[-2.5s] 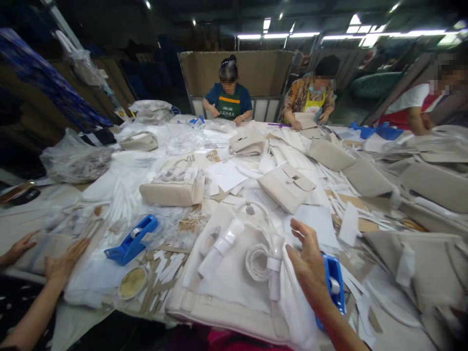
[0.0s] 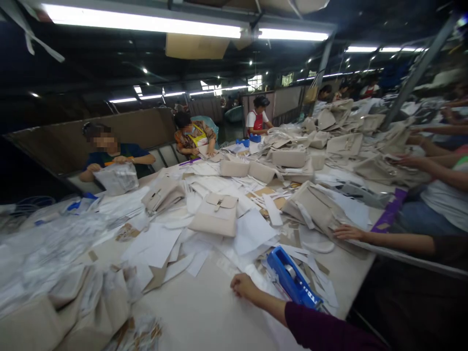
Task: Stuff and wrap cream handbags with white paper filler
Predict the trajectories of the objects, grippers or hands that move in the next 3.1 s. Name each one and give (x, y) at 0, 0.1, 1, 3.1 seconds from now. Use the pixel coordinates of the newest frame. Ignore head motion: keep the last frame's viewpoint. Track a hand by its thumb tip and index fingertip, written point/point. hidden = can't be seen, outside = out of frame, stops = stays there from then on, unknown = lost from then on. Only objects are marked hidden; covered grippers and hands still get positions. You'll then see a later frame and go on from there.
cream handbag with flap clasp: (216, 214) (216, 214) (215, 216) (149, 272)
right hand: (237, 291)/(232, 289) (241, 280)/(237, 277) (229, 202)/(228, 205) (165, 290)/(159, 278)

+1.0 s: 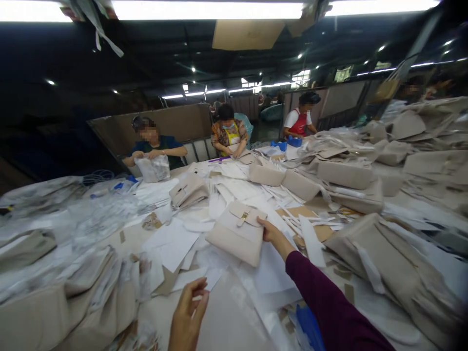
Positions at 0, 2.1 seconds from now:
cream handbag with flap clasp: (238, 232) (157, 282)
left hand: (208, 296)/(203, 281) (141, 308)/(147, 300)
right hand: (256, 219)/(254, 222) (168, 316)/(165, 296)

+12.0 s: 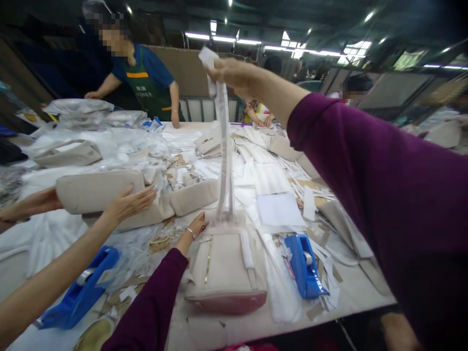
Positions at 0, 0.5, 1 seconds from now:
cream handbag with gold zipper: (225, 268) (227, 266) (227, 280)
left hand: (209, 219)/(210, 214) (197, 252)/(201, 252) (203, 260)/(207, 261)
right hand: (209, 67)/(220, 82) (257, 246)/(254, 246) (250, 251)/(248, 255)

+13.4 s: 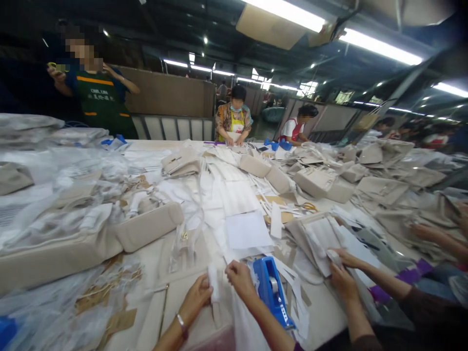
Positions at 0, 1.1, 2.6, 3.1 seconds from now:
cream handbag with gold zipper: (186, 307) (183, 290) outside (176, 349)
left hand: (215, 285)/(212, 276) (215, 305)/(223, 297) unknown
right hand: (229, 270)/(226, 274) (248, 199)/(243, 192) (181, 335)/(168, 329) outside/(174, 337)

